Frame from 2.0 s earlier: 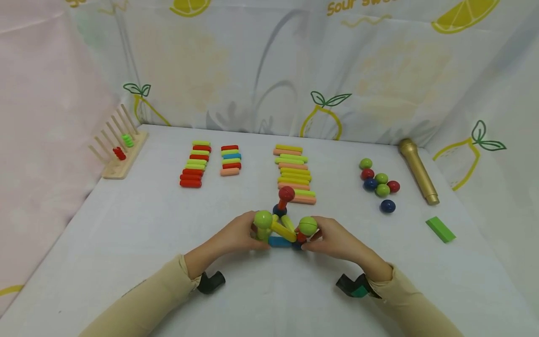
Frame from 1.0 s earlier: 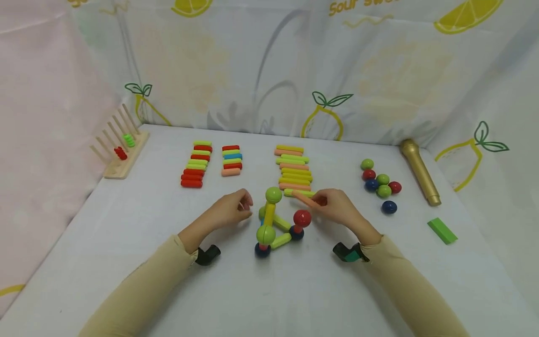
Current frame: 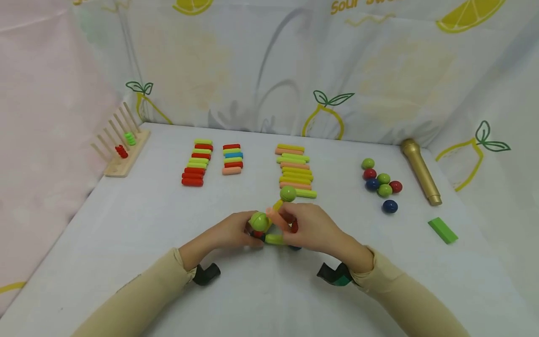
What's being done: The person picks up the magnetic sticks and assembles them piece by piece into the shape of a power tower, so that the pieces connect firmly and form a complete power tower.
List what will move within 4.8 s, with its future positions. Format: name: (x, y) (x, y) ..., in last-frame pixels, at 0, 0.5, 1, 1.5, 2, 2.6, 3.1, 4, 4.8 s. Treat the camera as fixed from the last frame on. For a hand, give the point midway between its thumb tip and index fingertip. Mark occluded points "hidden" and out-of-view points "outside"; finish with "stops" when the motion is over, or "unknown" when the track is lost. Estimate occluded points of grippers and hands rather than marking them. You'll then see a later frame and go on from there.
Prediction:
long peach magnetic stick: (279, 220) (282, 228) (278, 226) (280, 228) (281, 230) (273, 203) stops
long lime magnetic stick: (302, 194) (302, 194) (302, 194) (302, 194) (302, 194) (302, 194) (302, 194) (318, 199) (290, 234)
left hand: (260, 236) (260, 227) (272, 227) (272, 225) (269, 223) (257, 230) (249, 212) (266, 235) (264, 232)
right hand: (277, 229) (281, 234) (278, 234) (294, 238) (288, 238) (283, 238) unknown

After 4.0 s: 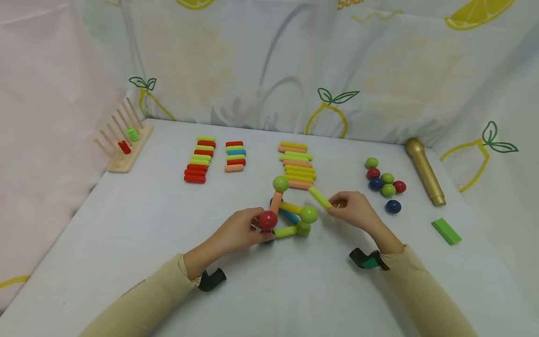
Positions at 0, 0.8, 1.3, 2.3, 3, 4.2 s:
long lime magnetic stick: (321, 198) (292, 233) (284, 228) (288, 224) (284, 222) (284, 222)
left hand: (268, 233) (266, 231) (267, 228) (276, 222) (263, 228) (239, 176)
right hand: (323, 207) (294, 240) (308, 225) (301, 233) (297, 226) (295, 231)

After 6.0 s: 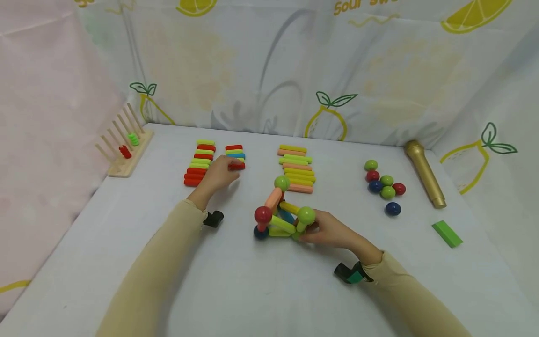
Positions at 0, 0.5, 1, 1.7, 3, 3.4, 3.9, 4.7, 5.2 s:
short red magnetic stick: (237, 167) (243, 176) (287, 184) (297, 197) stops
short lime magnetic stick: (234, 161) (234, 161) (234, 161) (234, 161) (234, 161) (234, 161) (236, 163) (237, 166) (254, 166)
left hand: (234, 170) (241, 174) (285, 182) (293, 201) (289, 190) (294, 199) (273, 175) (234, 166) (250, 171)

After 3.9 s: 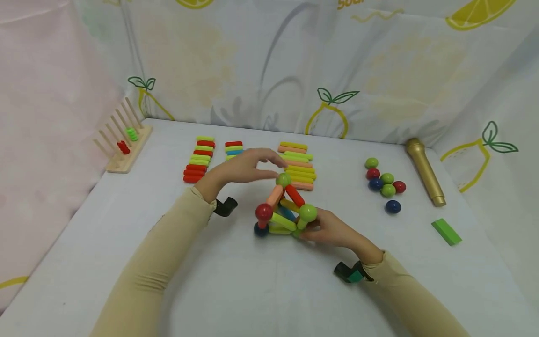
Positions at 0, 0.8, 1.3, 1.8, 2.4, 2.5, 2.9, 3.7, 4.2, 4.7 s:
short lime magnetic stick: (236, 161) (238, 163) (255, 163) (286, 213) stops
short red magnetic stick: (193, 179) (193, 179) (193, 179) (193, 179) (193, 179) (193, 179) (222, 171) (264, 160) (287, 168) (287, 169)
left hand: (274, 173) (234, 163) (250, 168) (283, 216) (283, 215) (283, 215) (215, 177) (259, 159) (284, 166) (199, 172)

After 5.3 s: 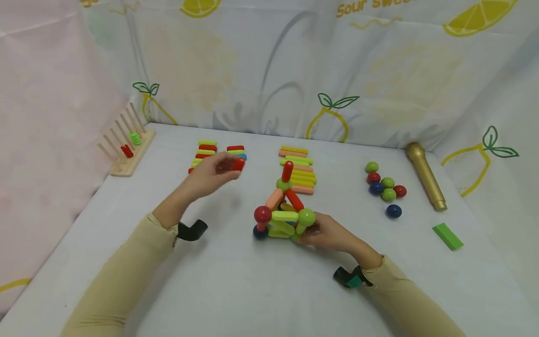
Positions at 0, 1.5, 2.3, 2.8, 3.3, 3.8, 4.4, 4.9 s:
short red magnetic stick: (238, 167) (314, 206) stops
short red magnetic stick: hidden (198, 173) (235, 176) (265, 203) (269, 201) stops
dark blue magnetic ball: (393, 212) (393, 212) (393, 212) (393, 212) (393, 212) (358, 183) (291, 156) (295, 153)
left hand: (235, 171) (196, 176) (230, 179) (261, 206) (260, 218) stops
right hand: (293, 233) (292, 234) (292, 234) (295, 233) (388, 195) (353, 181) (290, 156) (374, 183)

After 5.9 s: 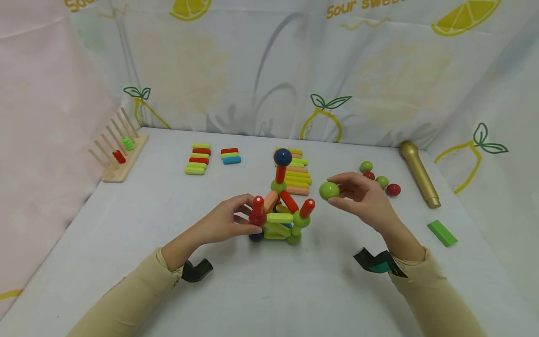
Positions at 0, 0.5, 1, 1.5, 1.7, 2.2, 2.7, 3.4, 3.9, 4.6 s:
green magnetic ball: (329, 191) (312, 192) stops
dark blue magnetic ball: (370, 187) (371, 186) (371, 186) (351, 174) (331, 166) (274, 183) (263, 189) stops
long peach magnetic stick: (294, 190) (294, 190) (294, 190) (294, 190) (294, 190) (294, 190) (294, 190) (294, 190) (298, 183) (303, 173)
right hand: (328, 191) (325, 185) (366, 186) (347, 175) (329, 167) (271, 184) (281, 182) (304, 185) (300, 196) (304, 187)

